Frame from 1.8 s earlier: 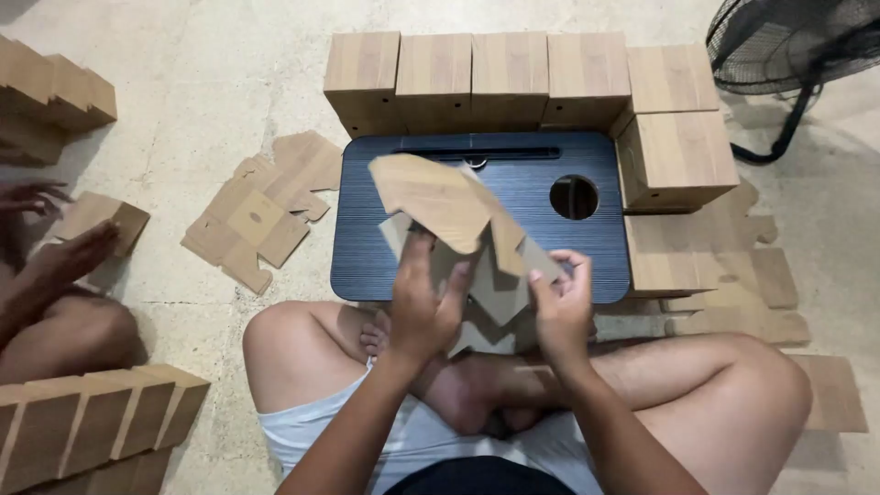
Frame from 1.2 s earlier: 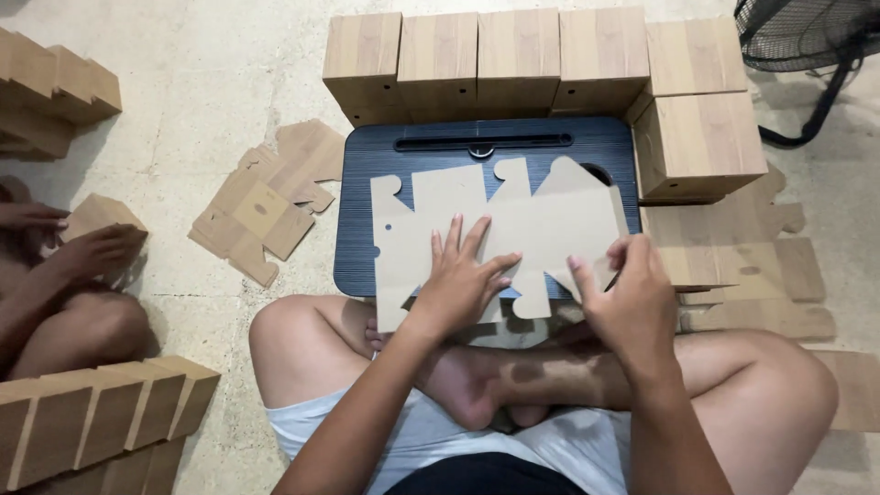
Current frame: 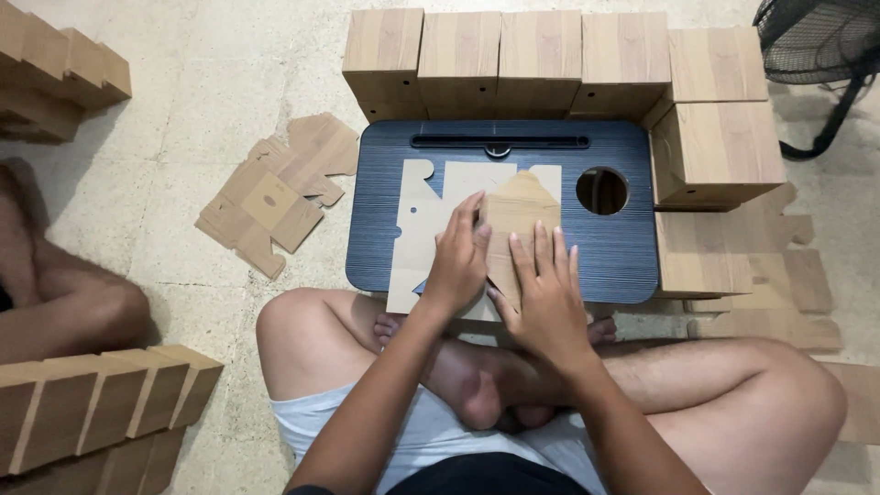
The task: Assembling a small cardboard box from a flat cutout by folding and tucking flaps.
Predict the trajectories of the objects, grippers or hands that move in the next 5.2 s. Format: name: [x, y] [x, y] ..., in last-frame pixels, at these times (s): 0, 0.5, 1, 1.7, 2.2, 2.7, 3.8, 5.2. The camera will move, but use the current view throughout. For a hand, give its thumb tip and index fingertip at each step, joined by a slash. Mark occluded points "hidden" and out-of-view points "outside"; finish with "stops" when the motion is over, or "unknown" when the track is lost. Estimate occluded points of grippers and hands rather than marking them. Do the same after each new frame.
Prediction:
wood-grain cardboard box cutout: [484, 238] [485, 239] [486, 238] [489, 241] [486, 242] [487, 243] [488, 242] [527, 233]
left hand: [483, 217]/[481, 188] [512, 246]/[506, 213] [514, 252]/[505, 211] [516, 253]/[505, 210] [517, 251]/[505, 210] [516, 252]/[506, 210] [517, 251]/[508, 211] [473, 272]/[465, 231]
right hand: [488, 293]/[513, 238] [495, 301]/[511, 244] [506, 256]/[534, 214] [504, 269]/[535, 220] [505, 277]/[534, 230] [503, 291]/[534, 242] [507, 300]/[530, 255] [618, 256]/[603, 275]

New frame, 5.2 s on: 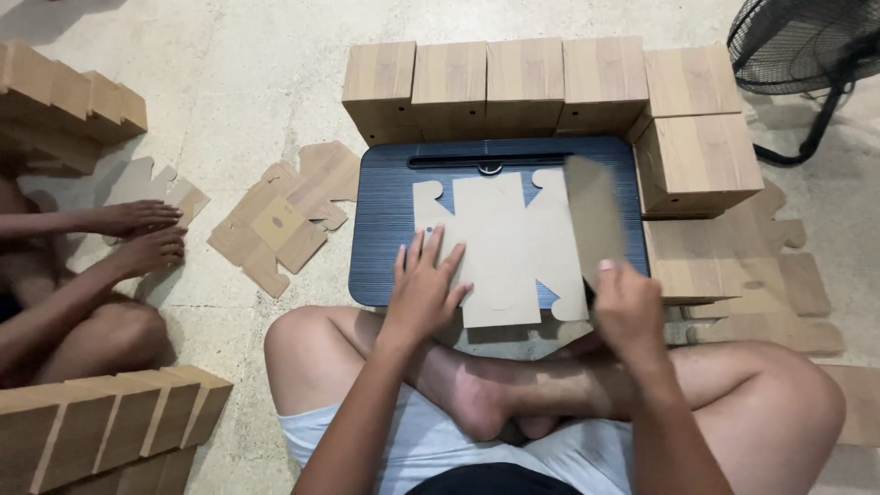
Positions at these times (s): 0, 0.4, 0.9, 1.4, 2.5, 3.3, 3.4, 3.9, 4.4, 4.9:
wood-grain cardboard box cutout: [523, 245] [524, 254] [517, 248] [515, 251] [520, 254] [524, 255] [523, 256] [524, 255] [510, 258] [527, 256]
left hand: [472, 284]/[463, 245] [503, 281]/[502, 243] [502, 270]/[505, 239] [515, 280]/[507, 242] [531, 289]/[493, 240] [546, 290]/[538, 246] [542, 282]/[536, 240] [535, 280]/[532, 241] [445, 246]/[425, 223] [509, 276]/[501, 240]
right hand: [610, 264]/[599, 284] [535, 291]/[533, 246] [484, 315]/[497, 273] [523, 285]/[550, 233] [566, 257]/[583, 234] [546, 263]/[546, 230] [548, 266]/[551, 232] [539, 276]/[559, 237] [524, 277]/[551, 234] [524, 276]/[548, 235]

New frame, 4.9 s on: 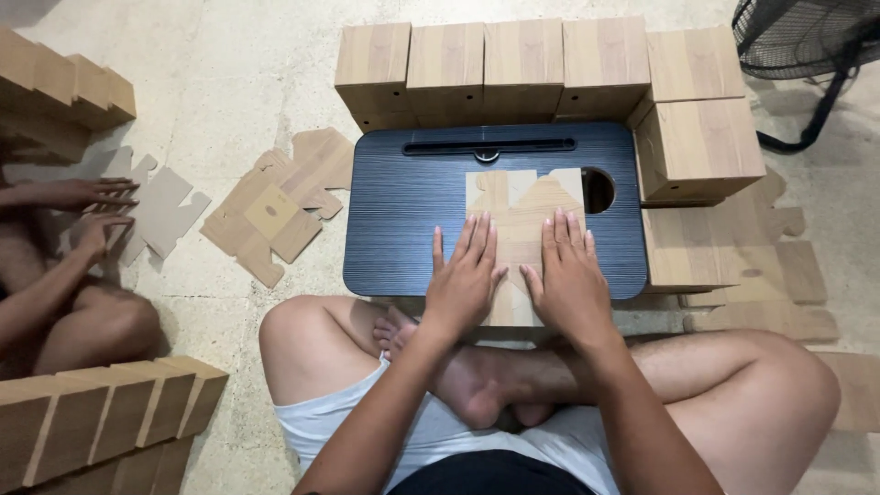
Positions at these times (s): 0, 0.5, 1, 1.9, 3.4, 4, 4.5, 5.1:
wood-grain cardboard box cutout: [524, 245] [526, 245] [527, 245] [530, 246] [492, 245] stops
left hand: [505, 265]/[497, 229] [499, 270]/[496, 230] [528, 311]/[483, 267] [520, 321]/[480, 266] [394, 272]/[375, 243] [538, 307]/[534, 246] [538, 272]/[530, 249] [541, 272]/[531, 249]
right hand: [521, 265]/[545, 223] [504, 269]/[498, 231] [503, 265]/[498, 232] [506, 264]/[500, 230] [572, 281]/[592, 239] [590, 312]/[569, 256] [559, 277]/[577, 230] [568, 282]/[589, 230]

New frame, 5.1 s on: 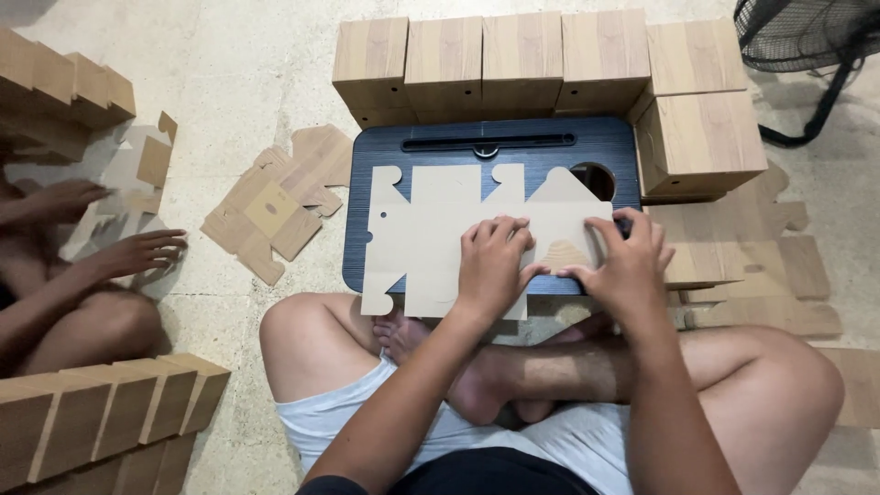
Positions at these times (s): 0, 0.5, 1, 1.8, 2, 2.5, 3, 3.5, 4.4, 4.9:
left hand: [540, 267]/[530, 244] [529, 271]/[526, 245] [531, 270]/[527, 244] [482, 269]/[489, 241] [480, 275]/[488, 240] [490, 271]/[483, 239] [493, 267]/[482, 238] [490, 266]/[482, 238] [462, 258]/[466, 239] [430, 278]/[427, 233]
right hand: [568, 277]/[589, 225] [583, 275]/[608, 221] [582, 274]/[611, 223] [539, 309]/[539, 270] [519, 280]/[540, 266] [522, 276]/[545, 252] [526, 279]/[549, 250] [578, 276]/[592, 256] [513, 309]/[519, 266] [479, 274]/[513, 256]

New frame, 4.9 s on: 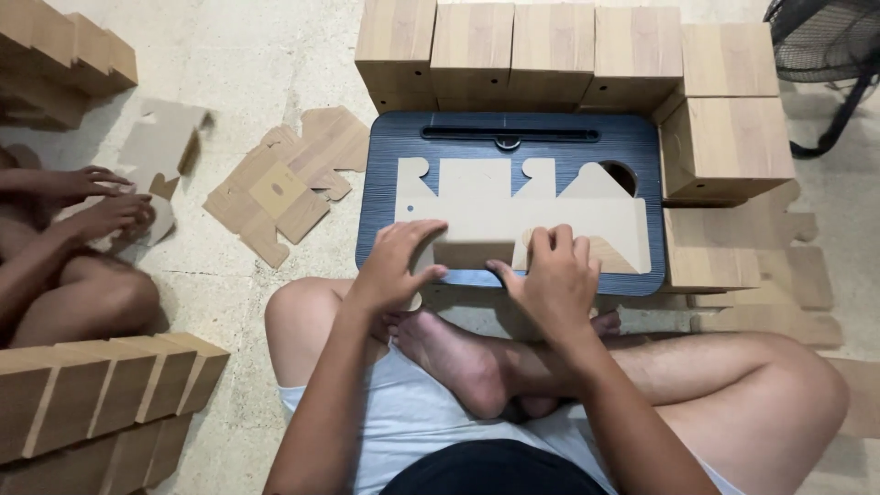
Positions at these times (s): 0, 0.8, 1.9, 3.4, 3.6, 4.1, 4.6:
left hand: [451, 270]/[447, 224] [453, 263]/[440, 215] [464, 264]/[448, 215] [435, 269]/[421, 265] [477, 295]/[432, 258] [479, 310]/[448, 257] [489, 305]/[450, 256]
right hand: [497, 268]/[534, 252] [503, 270]/[535, 243] [485, 264]/[532, 230] [498, 265]/[537, 240] stops

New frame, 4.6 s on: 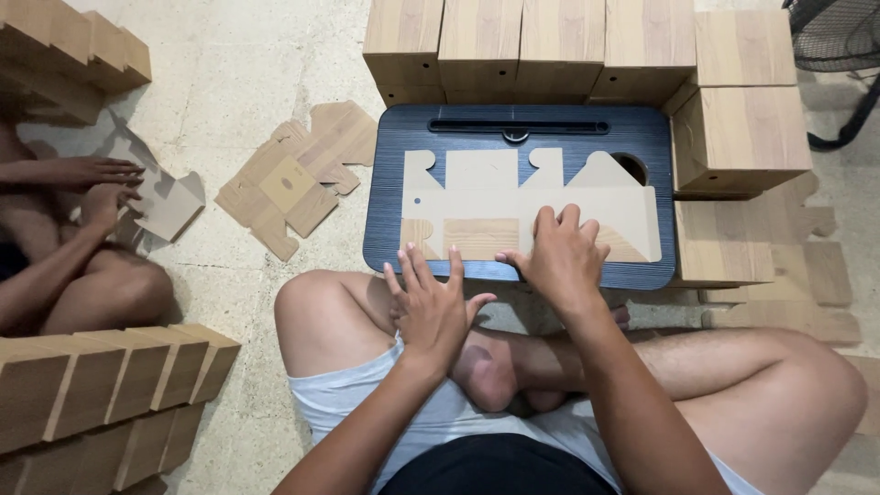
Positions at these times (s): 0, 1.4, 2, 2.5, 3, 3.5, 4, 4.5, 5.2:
wood-grain cardboard box cutout: [525, 216] [518, 212] [519, 216] [486, 204] [469, 219] [476, 234] [489, 229] stops
left hand: [493, 298]/[454, 248] [456, 258]/[437, 224] [437, 246]/[439, 219] [462, 272]/[463, 246] [499, 306]/[488, 258] [544, 281]/[514, 220] [552, 293]/[546, 240] [576, 310]/[580, 250] [583, 311]/[575, 256]
right hand: [504, 256]/[542, 233] [554, 271]/[574, 244] [635, 243]/[627, 245] [605, 223]/[597, 186] [600, 243]/[607, 200] [601, 261]/[603, 242] [607, 297]/[593, 254] [580, 254]/[616, 207] [606, 256]/[630, 208]

